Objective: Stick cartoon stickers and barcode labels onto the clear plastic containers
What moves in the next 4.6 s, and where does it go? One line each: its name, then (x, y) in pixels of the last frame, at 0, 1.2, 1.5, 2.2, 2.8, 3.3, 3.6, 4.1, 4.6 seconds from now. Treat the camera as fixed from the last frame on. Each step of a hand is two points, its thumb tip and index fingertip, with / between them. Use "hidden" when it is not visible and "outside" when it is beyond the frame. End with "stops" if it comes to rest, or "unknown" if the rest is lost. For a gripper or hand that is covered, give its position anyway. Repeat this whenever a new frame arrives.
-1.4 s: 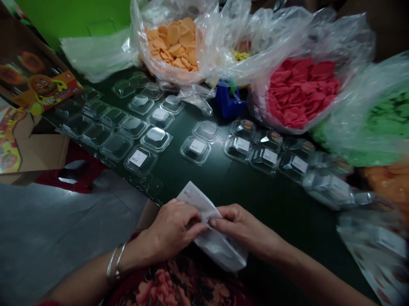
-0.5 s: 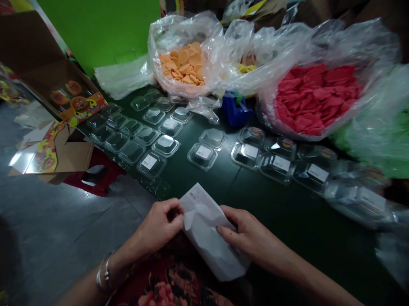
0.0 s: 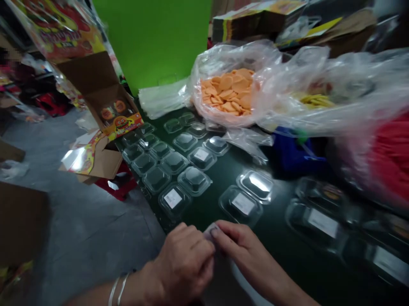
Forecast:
white label backing sheet: (225, 270) (210, 243) (210, 243) (210, 243) (210, 243) (210, 243) (219, 283) (236, 299) outside
small white barcode label: (210, 232) (159, 177) (156, 172) (156, 176) (155, 178) (155, 175) stops
small white barcode label: hidden (204, 237) (204, 237) (204, 237) (204, 237) (204, 237) (204, 237) (209, 244) (204, 247)
left hand: (207, 250)/(211, 257) (152, 176)/(151, 178) (148, 170)/(148, 174) (141, 182)/(143, 179) (143, 181)/(148, 177) (154, 174)/(156, 173) (183, 254)/(191, 259) (198, 253)/(203, 255) (198, 256)/(203, 263)
right hand: (208, 226)/(220, 248) (156, 178)/(158, 179) (154, 166)/(159, 172) (154, 170)/(159, 174) (156, 170)/(161, 174) (176, 187)/(181, 184) (224, 277)/(223, 241) (215, 261)/(216, 269) (211, 276)/(211, 293)

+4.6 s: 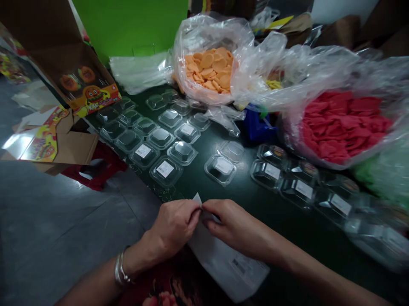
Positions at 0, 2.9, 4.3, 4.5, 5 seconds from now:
small white barcode label: (197, 204) (107, 234) (118, 236) (132, 239) (163, 212)
left hand: (196, 209)/(199, 214) (85, 254)/(90, 252) (77, 269)/(79, 273) (95, 285)/(113, 282) (149, 212)/(154, 214)

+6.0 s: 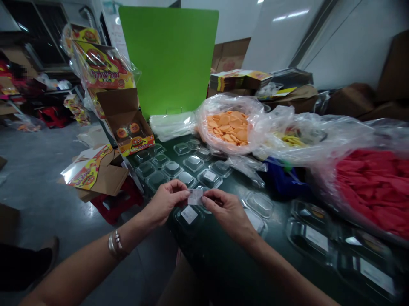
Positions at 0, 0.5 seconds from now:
small white barcode label: (195, 196) (211, 154)
left hand: (194, 194)/(187, 194) (177, 188)/(181, 186)
right hand: (199, 198)/(200, 205) (216, 153)/(219, 156)

